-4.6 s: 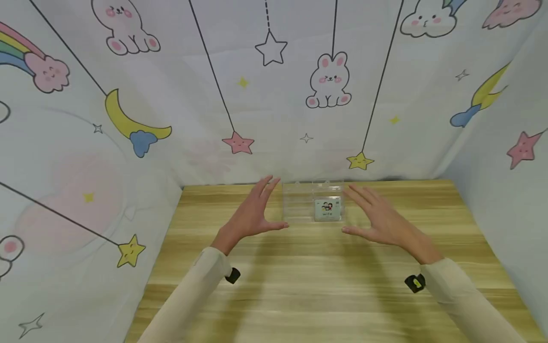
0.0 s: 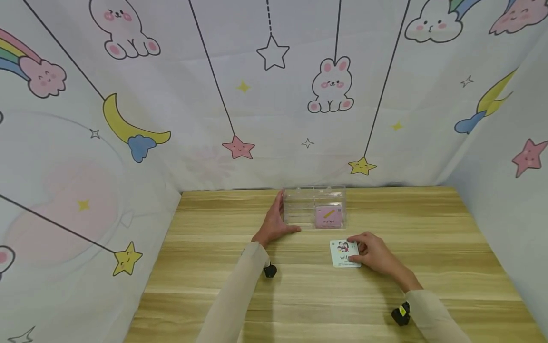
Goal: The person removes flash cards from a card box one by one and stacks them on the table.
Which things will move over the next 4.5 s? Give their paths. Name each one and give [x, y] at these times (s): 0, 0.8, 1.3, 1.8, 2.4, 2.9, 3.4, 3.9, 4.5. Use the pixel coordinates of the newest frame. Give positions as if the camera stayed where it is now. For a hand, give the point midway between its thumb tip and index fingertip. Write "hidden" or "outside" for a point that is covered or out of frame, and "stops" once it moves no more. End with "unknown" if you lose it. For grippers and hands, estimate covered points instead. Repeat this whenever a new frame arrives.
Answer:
right hand: [341, 247] [342, 248] [339, 229] [335, 216] [336, 216] [334, 217] [328, 218] [330, 214] [335, 212]

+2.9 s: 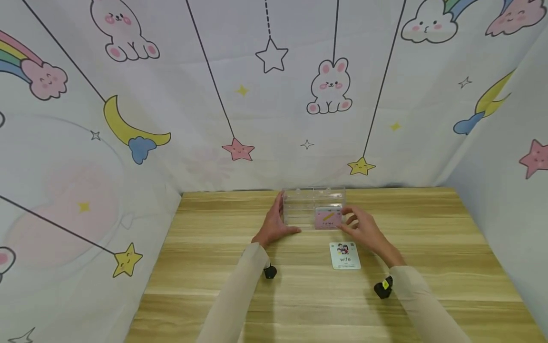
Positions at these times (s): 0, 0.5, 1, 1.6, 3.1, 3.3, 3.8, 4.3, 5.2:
pink "ruler" flash card: [328, 219] [327, 219] [329, 218] [336, 216] [345, 253] stops
right hand: [333, 218] [328, 219] [330, 215] [335, 213] [341, 245] stops

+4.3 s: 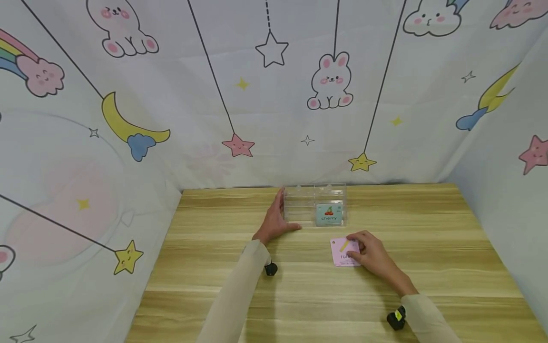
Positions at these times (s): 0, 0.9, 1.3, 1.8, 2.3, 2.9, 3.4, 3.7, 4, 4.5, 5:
teal "cherry" flash card: [329, 214] [329, 214] [329, 214] [329, 214] [329, 214] [328, 215] [329, 215] [329, 214] [330, 211] [335, 207] [341, 213]
right hand: [341, 244] [341, 245] [344, 239] [338, 219] [335, 213] [335, 214] [334, 214] [329, 217] [328, 213] [332, 206] [337, 211]

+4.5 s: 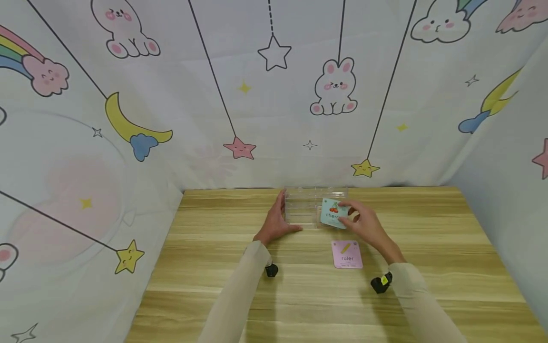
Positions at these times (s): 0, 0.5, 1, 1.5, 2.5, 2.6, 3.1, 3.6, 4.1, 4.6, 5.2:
teal "cherry" flash card: [335, 213] [340, 219] [343, 237] [345, 252] [348, 253] stops
right hand: [332, 212] [337, 217] [341, 233] [342, 245] [344, 246] [343, 246] [342, 249] [342, 248] [344, 239] [337, 221] [335, 218]

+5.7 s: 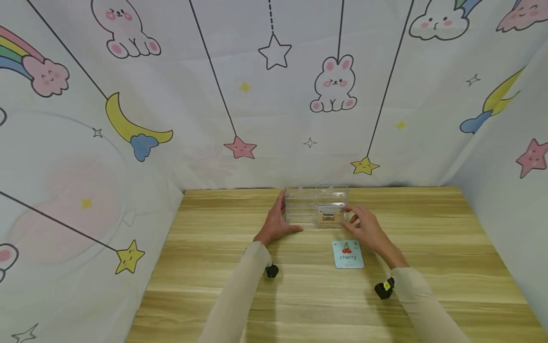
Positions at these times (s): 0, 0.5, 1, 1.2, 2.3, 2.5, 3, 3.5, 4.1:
peach flash card with a shop picture: [330, 217] [331, 218] [331, 218] [331, 218] [343, 219] [345, 223] [346, 241] [348, 250] [348, 250]
right hand: [335, 216] [335, 215] [330, 218] [330, 217] [340, 215] [341, 219] [342, 233] [343, 239] [343, 241]

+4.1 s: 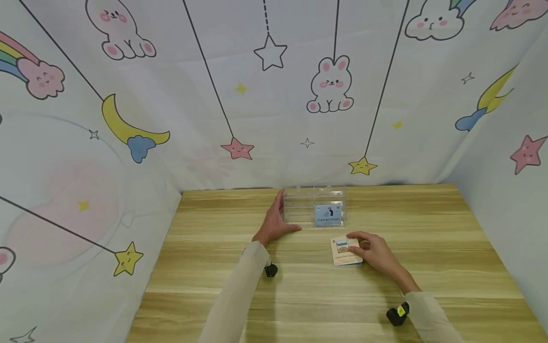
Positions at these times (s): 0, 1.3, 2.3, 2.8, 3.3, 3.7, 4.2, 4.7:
right hand: [341, 241] [342, 245] [343, 243] [340, 227] [333, 215] stops

